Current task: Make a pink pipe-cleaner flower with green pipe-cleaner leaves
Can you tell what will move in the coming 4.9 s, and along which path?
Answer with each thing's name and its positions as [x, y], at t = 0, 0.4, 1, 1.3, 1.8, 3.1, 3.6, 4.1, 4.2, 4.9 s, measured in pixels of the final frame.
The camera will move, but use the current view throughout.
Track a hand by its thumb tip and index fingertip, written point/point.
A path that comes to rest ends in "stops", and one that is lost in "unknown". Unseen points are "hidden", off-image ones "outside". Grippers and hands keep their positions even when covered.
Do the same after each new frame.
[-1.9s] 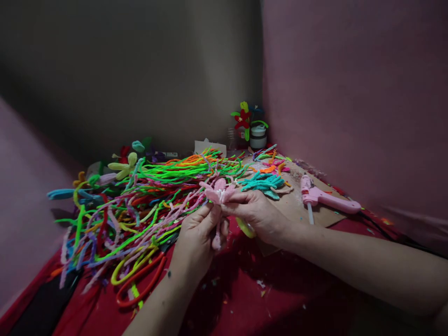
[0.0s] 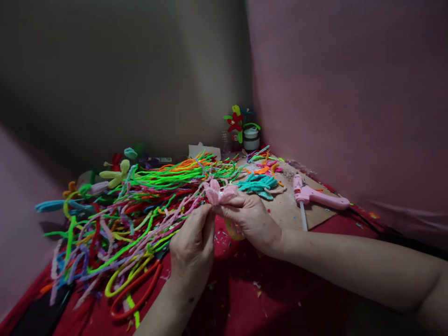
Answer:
pink pipe-cleaner flower: [218, 196] [217, 195] [219, 195] [219, 196] [220, 199] [220, 192] [222, 194] [222, 194] [222, 195] [222, 214]
left hand: [216, 219]/[219, 208] [215, 217]/[215, 212] [220, 218]/[221, 215] [218, 221]/[219, 225] [221, 218]/[222, 229] [223, 220]/[223, 231] [220, 217]/[223, 235] [218, 215]/[219, 235] [217, 217]/[218, 236] [194, 222]/[185, 192]
right hand: [215, 206]/[208, 208] [216, 210]/[213, 213] [221, 211]/[216, 210] [220, 213]/[217, 213] [218, 215]/[221, 217] [219, 214]/[219, 210] [222, 213]/[222, 216] [225, 212]/[217, 212] [225, 217]/[223, 219] [226, 218]/[224, 226]

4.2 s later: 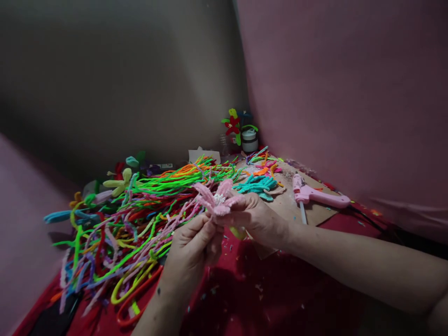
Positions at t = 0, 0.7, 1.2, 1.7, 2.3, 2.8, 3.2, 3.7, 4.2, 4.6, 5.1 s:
pink pipe-cleaner flower: [218, 200] [218, 219] [222, 230] [223, 229] [222, 190] [216, 191] [223, 192] [221, 191] [220, 194] [223, 203] [218, 228]
left hand: [215, 221]/[217, 240] [191, 228]/[181, 199] [210, 235]/[216, 217] [209, 232]/[216, 233] [221, 221]/[221, 212] [220, 214]/[221, 222] [223, 218]/[226, 229] [207, 213]/[190, 186] [223, 228]/[226, 219] [199, 215]/[206, 205] [198, 210]/[200, 208]
right hand: [221, 221]/[220, 223] [223, 222]/[221, 230] [220, 227]/[212, 229] [219, 228]/[216, 236] [220, 208]/[220, 207] [216, 215]/[216, 211] [221, 215]/[223, 214] [220, 208]/[211, 203] [223, 211]/[223, 214] [225, 213]/[223, 217] [225, 234]/[218, 245]

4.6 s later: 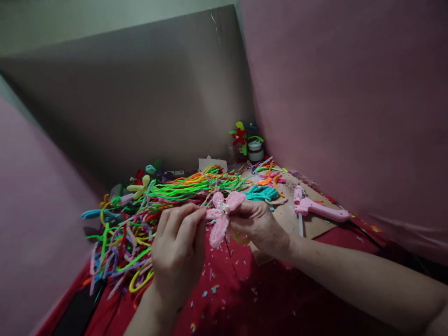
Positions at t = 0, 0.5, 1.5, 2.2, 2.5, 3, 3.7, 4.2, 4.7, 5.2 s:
pink pipe-cleaner flower: [223, 212] [217, 234] [217, 238] [216, 239] [217, 240] [218, 223] [217, 198] [209, 203] [214, 202] [215, 205]
yellowish roll of clear tape: [241, 237] hidden hidden hidden hidden hidden [225, 223] [222, 228] [227, 230] [228, 232]
left hand: [203, 221]/[209, 214] [201, 218]/[203, 216] [206, 214]/[208, 217] [217, 208]/[210, 222] [213, 206]/[210, 216] [206, 229]/[204, 198] [214, 212]/[219, 214] [209, 216]/[210, 221] [218, 222]/[219, 223] [216, 220]/[217, 232]
right hand: [225, 221]/[223, 224] [222, 239]/[217, 248] [221, 241]/[241, 249] [220, 241]/[224, 255] [220, 243]/[226, 256] [220, 230]/[224, 241] [211, 205]/[208, 205] [207, 215]/[207, 215] [215, 216]/[215, 210] [213, 221]/[216, 216]

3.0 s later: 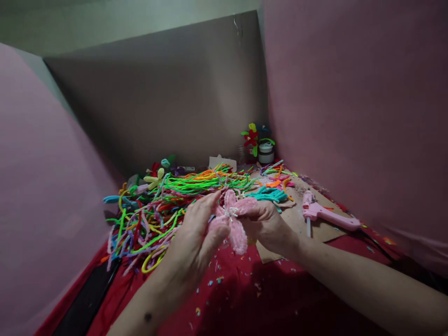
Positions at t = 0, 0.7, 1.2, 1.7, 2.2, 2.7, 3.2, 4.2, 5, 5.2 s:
pink pipe-cleaner flower: [231, 215] [229, 193] [221, 197] [226, 197] [227, 199] stops
yellowish roll of clear tape: hidden [236, 217] [232, 220] [237, 223] stops
left hand: [221, 218]/[218, 191] [225, 206]/[229, 209] [221, 209]/[221, 214] [228, 216]/[228, 217] [227, 213]/[227, 225] [232, 218]/[231, 228] [230, 212]/[231, 226] [229, 213]/[228, 229] [229, 212]/[228, 224] [227, 212]/[226, 223]
right hand: [233, 221]/[235, 232] [224, 198]/[220, 199] [219, 208]/[219, 208] [226, 210]/[227, 204] [225, 214]/[227, 209] [228, 210]/[230, 206] [225, 210]/[226, 208] [227, 213]/[231, 211] [225, 212]/[227, 210] [225, 210]/[227, 209]

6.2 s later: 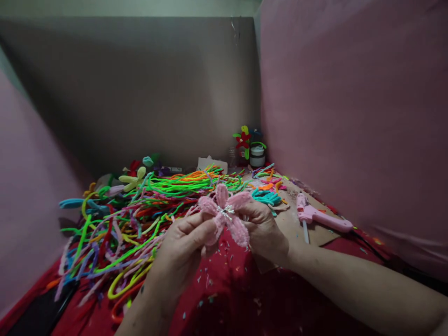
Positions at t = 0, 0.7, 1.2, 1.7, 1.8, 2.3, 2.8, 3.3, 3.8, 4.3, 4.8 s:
pink pipe-cleaner flower: [225, 213] [224, 211] [223, 211] [222, 218] [221, 218] [222, 218] [233, 195] [232, 200] [227, 197] [230, 197] [234, 192]
left hand: [213, 221]/[212, 241] [214, 224]/[217, 226] [214, 233]/[228, 215] [217, 229]/[222, 208] [214, 228]/[222, 214] [198, 214]/[200, 205] [226, 219]/[226, 212] [225, 222]/[229, 227] [223, 214]/[226, 225] [228, 220]/[229, 230] [225, 222]/[227, 218]

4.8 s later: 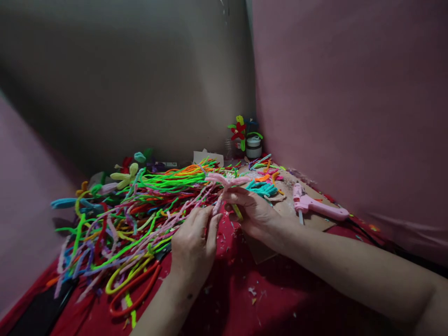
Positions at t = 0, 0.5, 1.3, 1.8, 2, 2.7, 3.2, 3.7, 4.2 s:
pink pipe-cleaner flower: [226, 185] [226, 186] [226, 185] [225, 188] [225, 188] [217, 195] [217, 191] [222, 191] [218, 192]
yellowish roll of clear tape: [237, 212] [237, 213] [238, 212] [237, 215] [236, 215] [233, 224] [231, 222] [233, 220] [230, 223]
left hand: [218, 216]/[220, 212] [214, 216]/[219, 213] [223, 220]/[221, 207] [216, 219]/[220, 220] [221, 217]/[213, 201] [213, 216]/[220, 210] [218, 212]/[218, 223] [223, 217]/[224, 217] [216, 212]/[219, 215]
right hand: [227, 200]/[229, 193] [226, 200]/[227, 194] [227, 199]/[228, 192] [226, 205]/[226, 194] [224, 206]/[225, 195] [215, 212]/[211, 199] [216, 211]/[214, 199] [218, 209]/[218, 204] [215, 210]/[210, 205]

